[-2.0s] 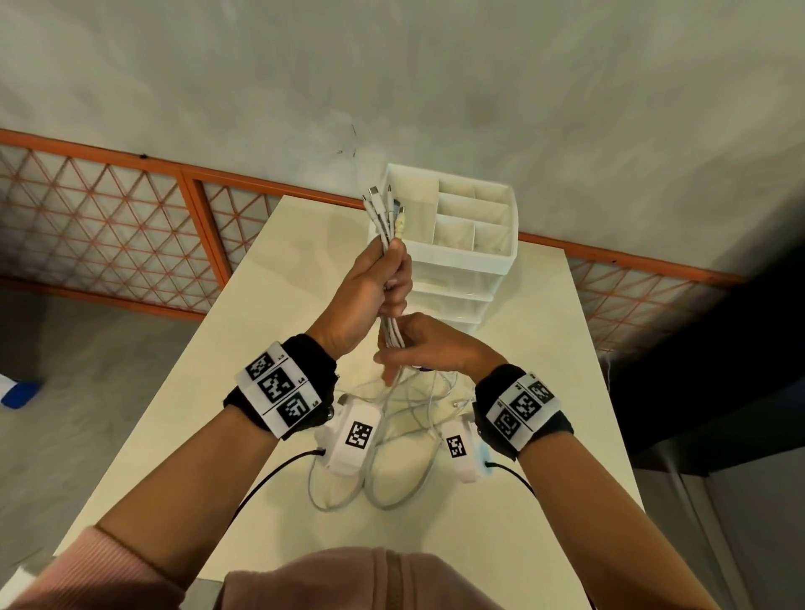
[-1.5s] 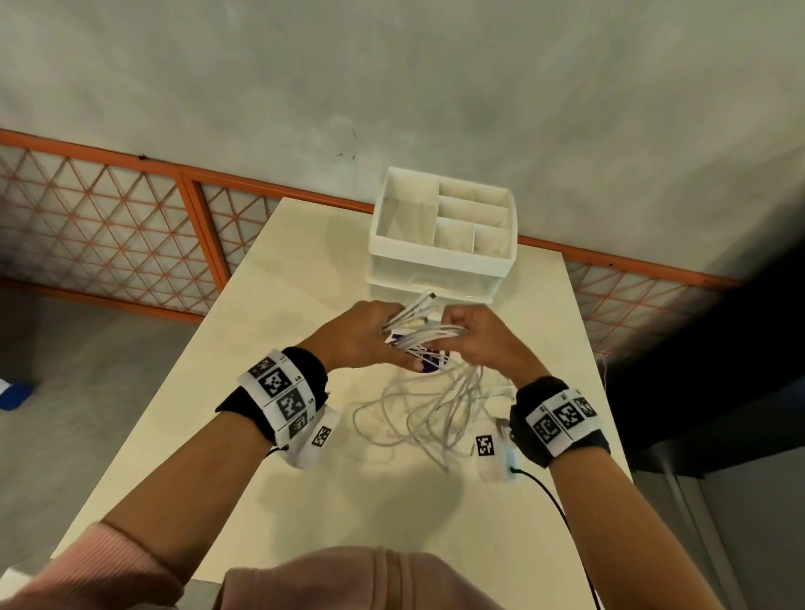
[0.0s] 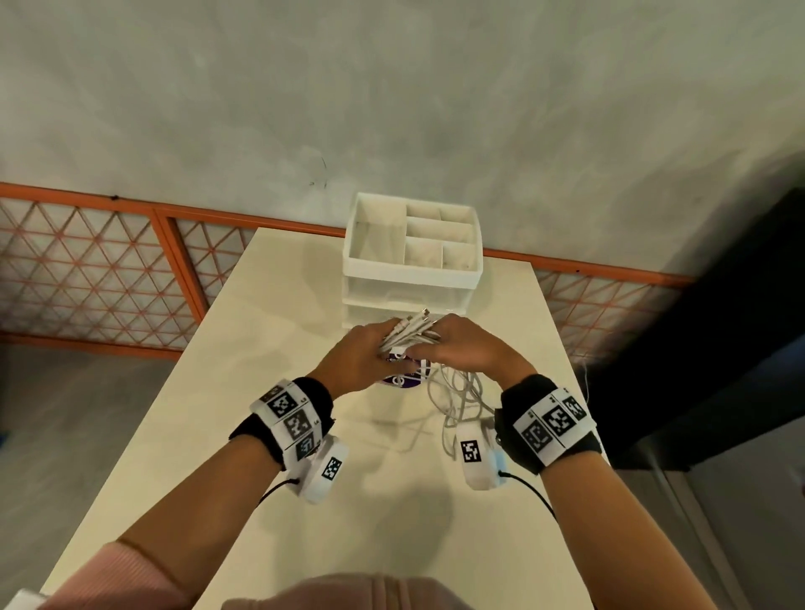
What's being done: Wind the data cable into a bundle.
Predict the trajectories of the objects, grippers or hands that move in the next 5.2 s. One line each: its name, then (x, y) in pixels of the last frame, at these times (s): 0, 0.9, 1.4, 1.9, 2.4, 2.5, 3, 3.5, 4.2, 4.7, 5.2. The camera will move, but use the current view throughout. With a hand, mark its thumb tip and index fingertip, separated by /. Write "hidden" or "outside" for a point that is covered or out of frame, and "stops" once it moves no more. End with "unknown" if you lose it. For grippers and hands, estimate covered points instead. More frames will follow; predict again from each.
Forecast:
bunch of white data cables: (415, 336) (419, 332) (411, 338) (414, 340) (403, 325) (406, 330) (421, 312) (424, 311) (404, 306) (415, 286) (381, 412)
left hand: (418, 362)/(417, 329) (384, 314)/(385, 298) (376, 314)/(379, 297) (384, 308)/(386, 296) (329, 278)/(325, 274) (321, 277)/(320, 268) (377, 264)/(364, 254) (391, 270)/(386, 253) (341, 252)/(335, 243) (332, 267)/(315, 274) (385, 330)/(372, 322)
right hand: (404, 354)/(401, 343) (455, 310)/(444, 297) (441, 323)/(450, 318) (432, 339)/(422, 338) (494, 340)/(492, 356) (484, 346)/(492, 370) (439, 362)/(468, 304) (406, 346)/(403, 343) (410, 368)/(438, 369) (496, 316)/(513, 330) (434, 381)/(431, 357)

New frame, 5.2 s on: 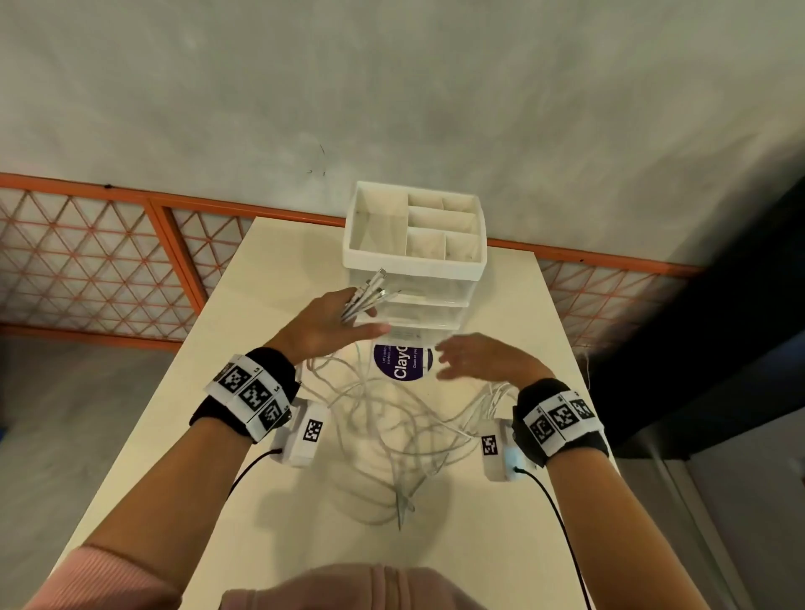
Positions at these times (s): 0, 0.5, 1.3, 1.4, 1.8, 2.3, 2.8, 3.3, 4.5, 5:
bunch of white data cables: (384, 409) (384, 404) (383, 401) (384, 401) (385, 400) (390, 404) (389, 406) (396, 410) stops
left hand: (387, 324)/(373, 317) (387, 290)/(396, 304) (393, 296)/(407, 309) (394, 297)/(409, 307) (399, 297)/(412, 310) (403, 299)/(416, 304) (396, 290)/(407, 314) (407, 291)/(412, 303) (412, 295)/(406, 306) (405, 293)/(398, 307)
right hand: (437, 376)/(433, 351) (401, 285)/(394, 266) (408, 283)/(401, 269) (406, 282)/(402, 268) (414, 274)/(411, 265) (414, 269)/(412, 275) (415, 272)/(410, 277) (416, 268)/(419, 267) (404, 271)/(403, 263) (395, 268)/(391, 246)

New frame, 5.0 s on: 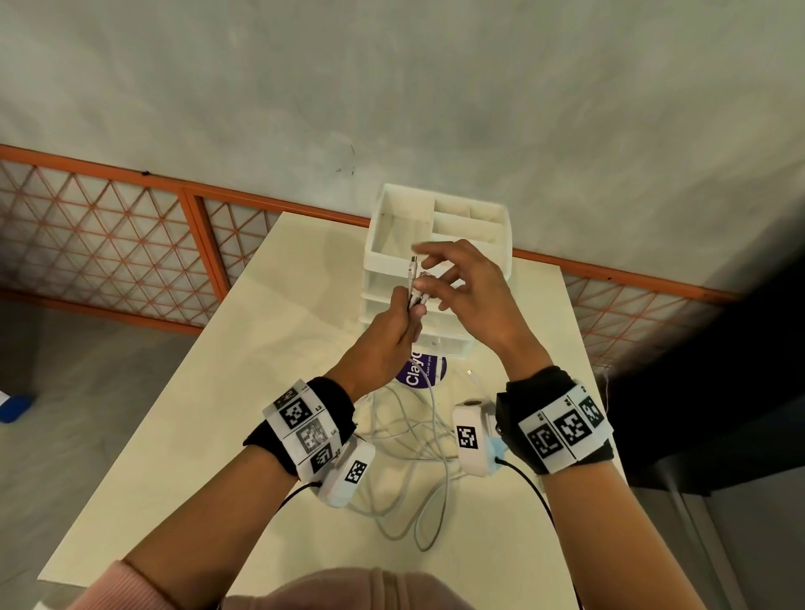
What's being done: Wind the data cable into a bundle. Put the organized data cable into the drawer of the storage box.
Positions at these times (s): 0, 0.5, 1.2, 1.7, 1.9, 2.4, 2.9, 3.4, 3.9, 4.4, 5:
bunch of white data cables: (405, 421) (405, 422) (405, 401) (425, 406) (442, 406) (461, 388) (426, 372) (411, 330) (397, 325) (391, 323) (373, 315)
left hand: (424, 302)/(416, 315) (429, 303)/(420, 319) (365, 254)/(369, 279) (409, 298)/(423, 342) (430, 310)/(398, 349) (386, 274)/(377, 321) (438, 324)/(448, 334) (377, 258)/(373, 284) (373, 259)/(379, 265) (338, 241)/(353, 256) (307, 216)/(323, 236)
right hand: (416, 276)/(414, 253) (416, 276)/(412, 261) (393, 328)/(400, 353) (423, 295)/(437, 341) (436, 297)/(454, 345) (462, 294)/(470, 337) (429, 288)/(431, 296) (401, 323)/(404, 360) (394, 317)/(385, 338) (401, 344)/(392, 364) (420, 382)/(414, 379)

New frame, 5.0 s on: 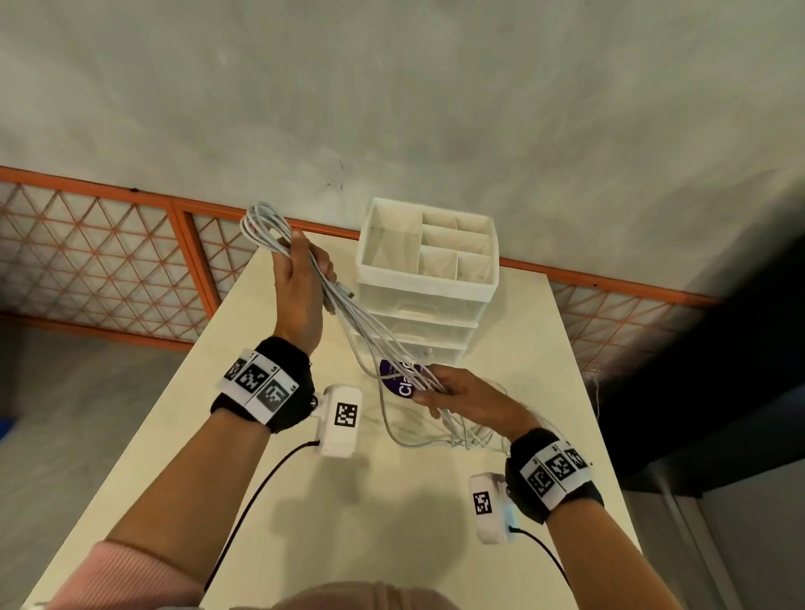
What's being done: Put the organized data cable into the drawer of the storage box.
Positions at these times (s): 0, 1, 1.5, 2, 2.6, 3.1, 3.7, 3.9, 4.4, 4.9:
bunch of white data cables: (365, 327) (386, 318) (354, 320) (372, 334) (413, 333) (411, 327) (422, 341) (420, 345) (427, 346) (417, 340)
left hand: (298, 231)/(314, 250) (373, 241)/(390, 272) (308, 239)/(325, 259) (370, 262)/(360, 296) (420, 282)/(450, 315) (430, 298)/(420, 331) (426, 297)/(429, 356) (429, 299)/(464, 365) (433, 331)/(420, 359) (424, 332)/(400, 355)
right hand: (413, 392)/(407, 389) (369, 367)/(375, 344) (378, 353)/(360, 382) (450, 330)/(435, 313) (418, 324)/(429, 303) (429, 327)/(456, 325) (415, 279)/(430, 270) (410, 283)/(435, 262) (454, 248)/(449, 314) (451, 262)/(460, 317)

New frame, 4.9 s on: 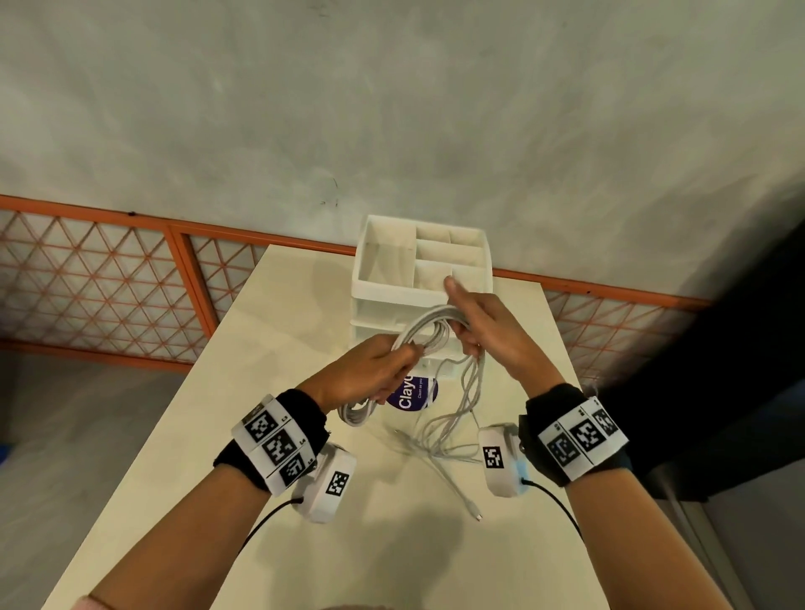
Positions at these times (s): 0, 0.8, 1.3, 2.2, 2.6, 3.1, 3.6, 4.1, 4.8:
bunch of white data cables: (415, 352) (414, 340) (412, 347) (375, 332) (374, 327) (408, 334) (412, 358) (403, 364) (423, 381)
left hand: (421, 344)/(398, 368) (431, 320)/(424, 359) (434, 321)/(439, 348) (355, 284)/(366, 297) (383, 283)/(387, 304) (425, 299)/(439, 325) (435, 327)/(428, 376) (431, 340)/(418, 370) (446, 373)/(429, 396)
right hand: (445, 276)/(456, 328) (438, 304)/(425, 354) (424, 314)/(401, 340) (388, 391)/(377, 337) (432, 366)/(414, 357) (419, 360)/(446, 310) (410, 376)/(445, 323) (448, 360)/(462, 375) (417, 309)/(431, 305)

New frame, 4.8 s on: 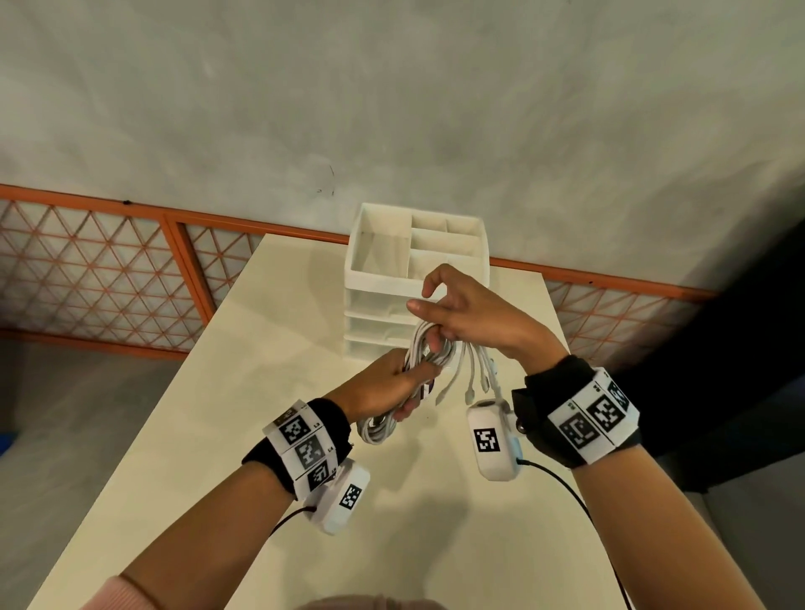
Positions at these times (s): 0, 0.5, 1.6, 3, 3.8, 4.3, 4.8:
bunch of white data cables: (413, 375) (397, 362) (401, 345) (411, 346) (407, 369) (418, 383) (429, 400)
left hand: (438, 367)/(419, 390) (424, 329)/(417, 368) (414, 305)/(440, 310) (438, 347)/(441, 343) (401, 295)/(398, 311) (418, 306)/(409, 323) (431, 335)/(418, 348)
right hand: (407, 300)/(421, 296) (447, 299)/(450, 318) (416, 319)/(416, 309) (394, 392)/(382, 357) (400, 407)/(406, 400) (397, 412)/(413, 414) (416, 421)/(424, 422)

